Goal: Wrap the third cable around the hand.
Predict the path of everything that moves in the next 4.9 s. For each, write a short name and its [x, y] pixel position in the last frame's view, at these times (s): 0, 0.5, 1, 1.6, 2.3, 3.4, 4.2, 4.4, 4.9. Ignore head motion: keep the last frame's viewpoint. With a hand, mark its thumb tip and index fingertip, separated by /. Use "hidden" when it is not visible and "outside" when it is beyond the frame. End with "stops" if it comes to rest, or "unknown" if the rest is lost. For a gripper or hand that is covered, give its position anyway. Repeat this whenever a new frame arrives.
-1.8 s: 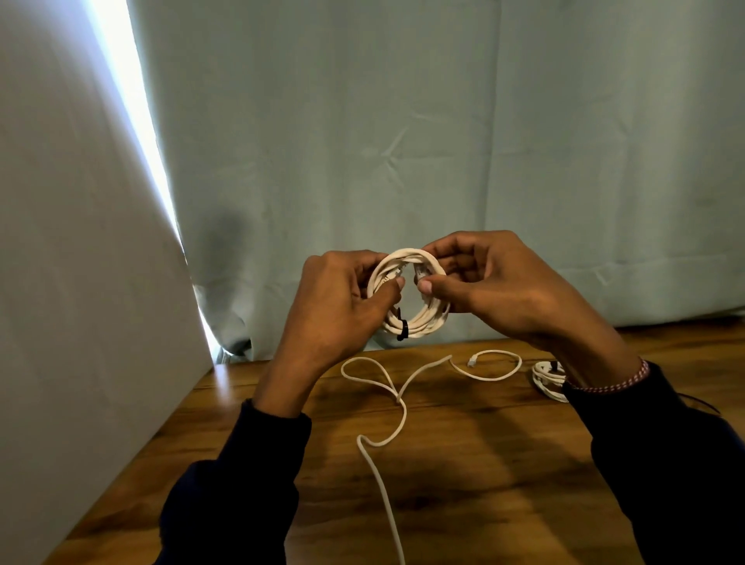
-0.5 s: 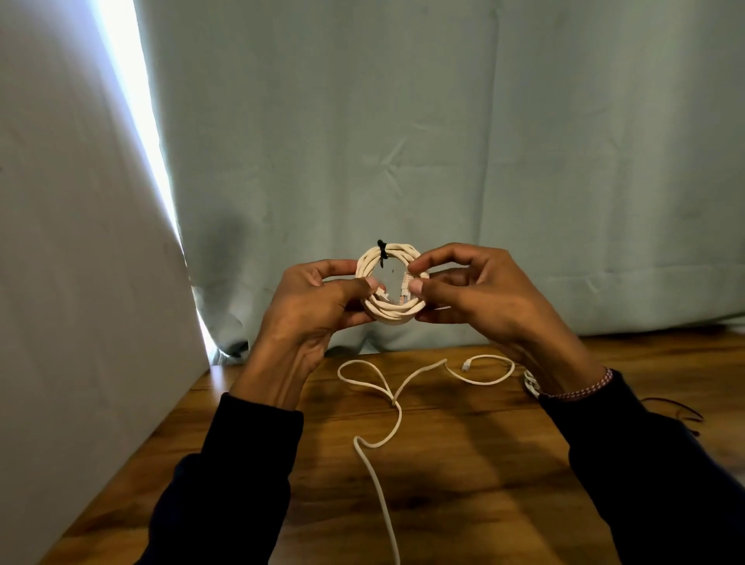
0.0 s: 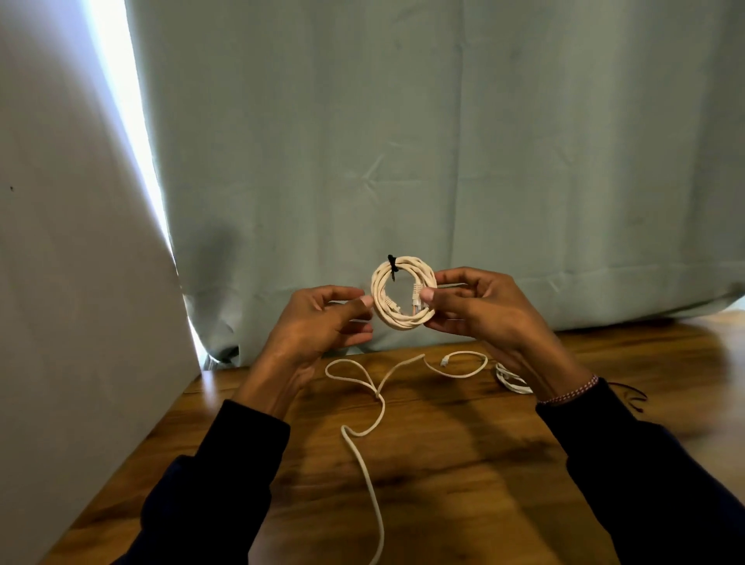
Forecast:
white cable coil with black tie: [404, 292] [518, 355] [541, 416] [543, 404] stops
white network cable: [378, 395] [378, 395] [378, 395] [371, 391] [331, 343] [401, 329] [404, 328] [401, 329] [397, 344]
left hand: [371, 302]/[367, 296] [444, 364]/[440, 365] [447, 396]/[446, 398] [388, 453]/[359, 426] [330, 286]/[331, 293] [385, 272]/[389, 292] [360, 250]/[365, 262] [369, 242]/[381, 248] [354, 230]/[400, 238]
right hand: [424, 297]/[426, 285] [536, 351]/[538, 351] [550, 411]/[569, 412] [447, 380]/[450, 369] [342, 282]/[338, 278] [402, 243]/[401, 251] [389, 238]/[392, 245] [397, 233]/[400, 246] [372, 285]/[377, 290]

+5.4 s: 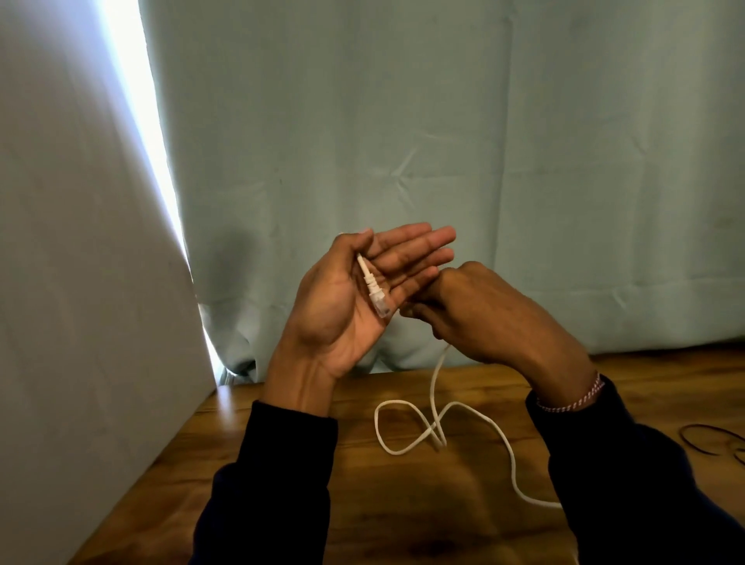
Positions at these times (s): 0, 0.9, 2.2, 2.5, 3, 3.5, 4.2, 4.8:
white network cable: [434, 379] [483, 391] [363, 355] [385, 330] [402, 277] [391, 279] [382, 300] [411, 307]
left hand: [373, 233]/[431, 233] [389, 270]/[417, 279] [360, 249]/[351, 191] [386, 254]/[409, 233] [438, 266]/[430, 304] [413, 233]/[455, 279] [367, 238]/[405, 223] [398, 233]/[462, 298]
right hand: [397, 304]/[395, 301] [401, 270]/[397, 247] [385, 371]/[374, 373] [399, 312]/[386, 286] [427, 249]/[422, 236] [423, 281]/[406, 286] [421, 369]/[425, 371] [429, 272]/[418, 259]

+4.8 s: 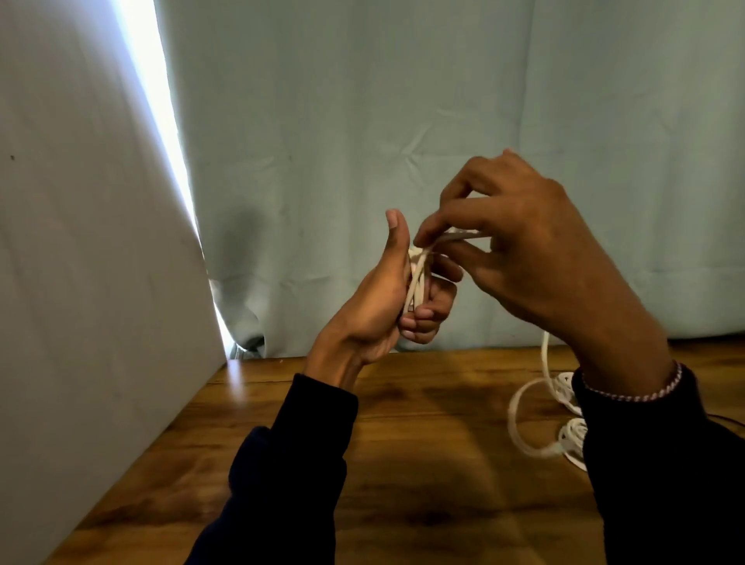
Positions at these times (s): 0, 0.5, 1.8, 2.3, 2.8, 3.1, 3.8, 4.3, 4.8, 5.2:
white network cable: [416, 283] [413, 269] [365, 218] [346, 204] [343, 234] [385, 255] [365, 271] [397, 292] [401, 252] [380, 314]
left hand: [404, 207]/[468, 276] [432, 217]/[432, 284] [335, 197]/[342, 235] [321, 193]/[332, 234] [347, 196]/[361, 242] [394, 208]/[399, 261] [352, 199]/[371, 242] [396, 218]/[424, 283] [418, 200]/[406, 272] [360, 210]/[353, 253]
right hand: [435, 248]/[424, 235] [429, 238]/[406, 208] [401, 340]/[375, 336] [452, 225]/[439, 235] [404, 269]/[415, 228] [411, 236]/[394, 228] [409, 348]/[398, 338] [434, 251]/[425, 234] [433, 242]/[404, 210] [399, 345]/[379, 330]

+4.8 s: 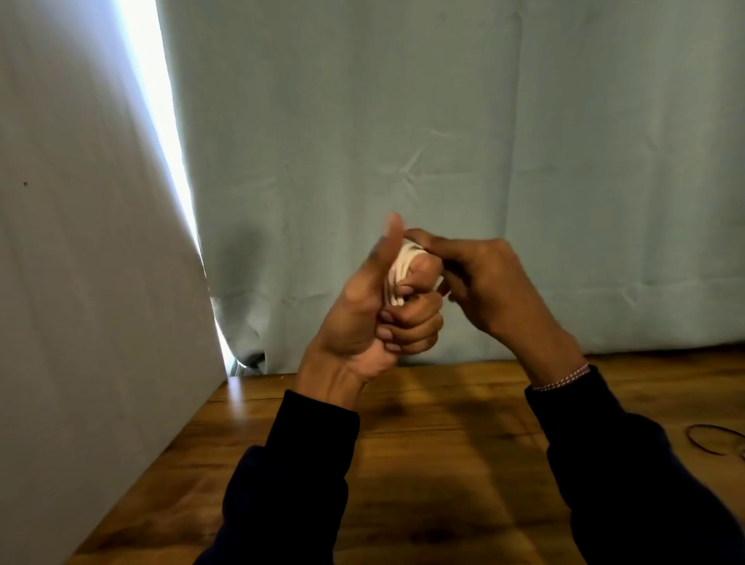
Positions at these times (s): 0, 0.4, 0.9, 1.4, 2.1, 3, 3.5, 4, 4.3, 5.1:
white network cable: [400, 270] [380, 331] [374, 317] [390, 320] [386, 263] [387, 351] [431, 329] [458, 314] [466, 313] [403, 296]
left hand: [416, 224]/[406, 290] [360, 230]/[354, 272] [372, 231]/[419, 251] [380, 225]/[481, 283] [342, 204]/[372, 289] [354, 250]/[344, 290] unknown
right hand: [431, 260]/[402, 229] [399, 360]/[380, 346] [397, 306]/[382, 269] [423, 256]/[428, 245] [417, 278]/[390, 263] [386, 373]/[393, 366] [408, 244]/[416, 234] [447, 206]/[478, 186] [446, 237]/[429, 250] [433, 209]/[431, 270]

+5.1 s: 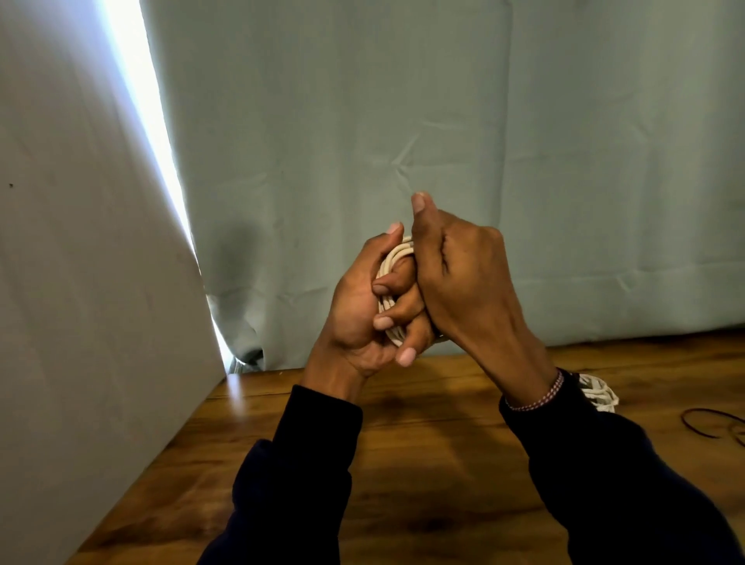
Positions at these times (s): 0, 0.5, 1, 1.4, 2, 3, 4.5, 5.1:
white network cable: [393, 289] [416, 343] [419, 397] [413, 418] [408, 414] [410, 424] [407, 431] [412, 428]
left hand: [410, 238]/[386, 303] [412, 278]/[424, 321] [410, 365]/[423, 379] [403, 387]/[417, 403] [403, 383]/[400, 402] [410, 382]/[408, 414] [407, 391]/[409, 415] [407, 397]/[416, 414]
right hand: [421, 199]/[421, 261] [420, 264]/[416, 294] [430, 360]/[414, 382] [417, 393]/[421, 406] [413, 415]/[433, 402] [419, 383]/[402, 413] [415, 415]/[420, 416] [424, 411]/[420, 418]

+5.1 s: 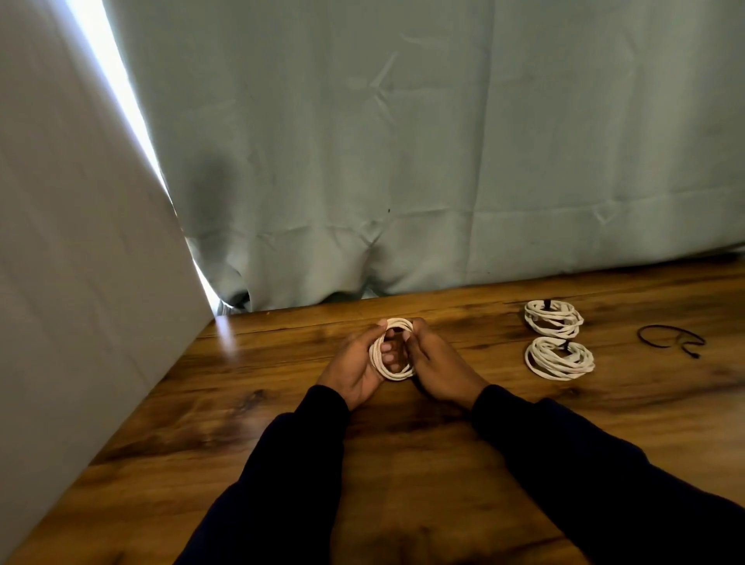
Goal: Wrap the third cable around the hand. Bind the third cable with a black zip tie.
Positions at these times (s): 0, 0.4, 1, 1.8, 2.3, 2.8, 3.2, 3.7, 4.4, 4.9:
white network cable: [393, 350] [402, 343] [436, 329] [582, 320] [556, 322] [466, 304] [383, 314] [376, 327] [382, 337] [373, 338]
black zip tie: [672, 338] [672, 338] [672, 338] [667, 335] [655, 309] [553, 253] [421, 315] [378, 326] [372, 315] [368, 307]
left hand: [389, 324]/[397, 337] [392, 320]/[404, 331] [421, 304]/[429, 316] [558, 290]/[572, 305] [536, 294]/[548, 308] [448, 279]/[458, 292] [364, 291]/[378, 302] [360, 304]/[373, 316] [373, 305]/[379, 320] [360, 315]/[370, 320]
right hand: [405, 334]/[401, 341] [412, 326]/[409, 333] [475, 308]/[473, 295] [678, 352]/[691, 333] [668, 327]/[679, 339] [511, 263]/[526, 273] [395, 292]/[396, 286] [377, 321]/[378, 320] [401, 343]/[401, 336] [373, 324]/[373, 319]

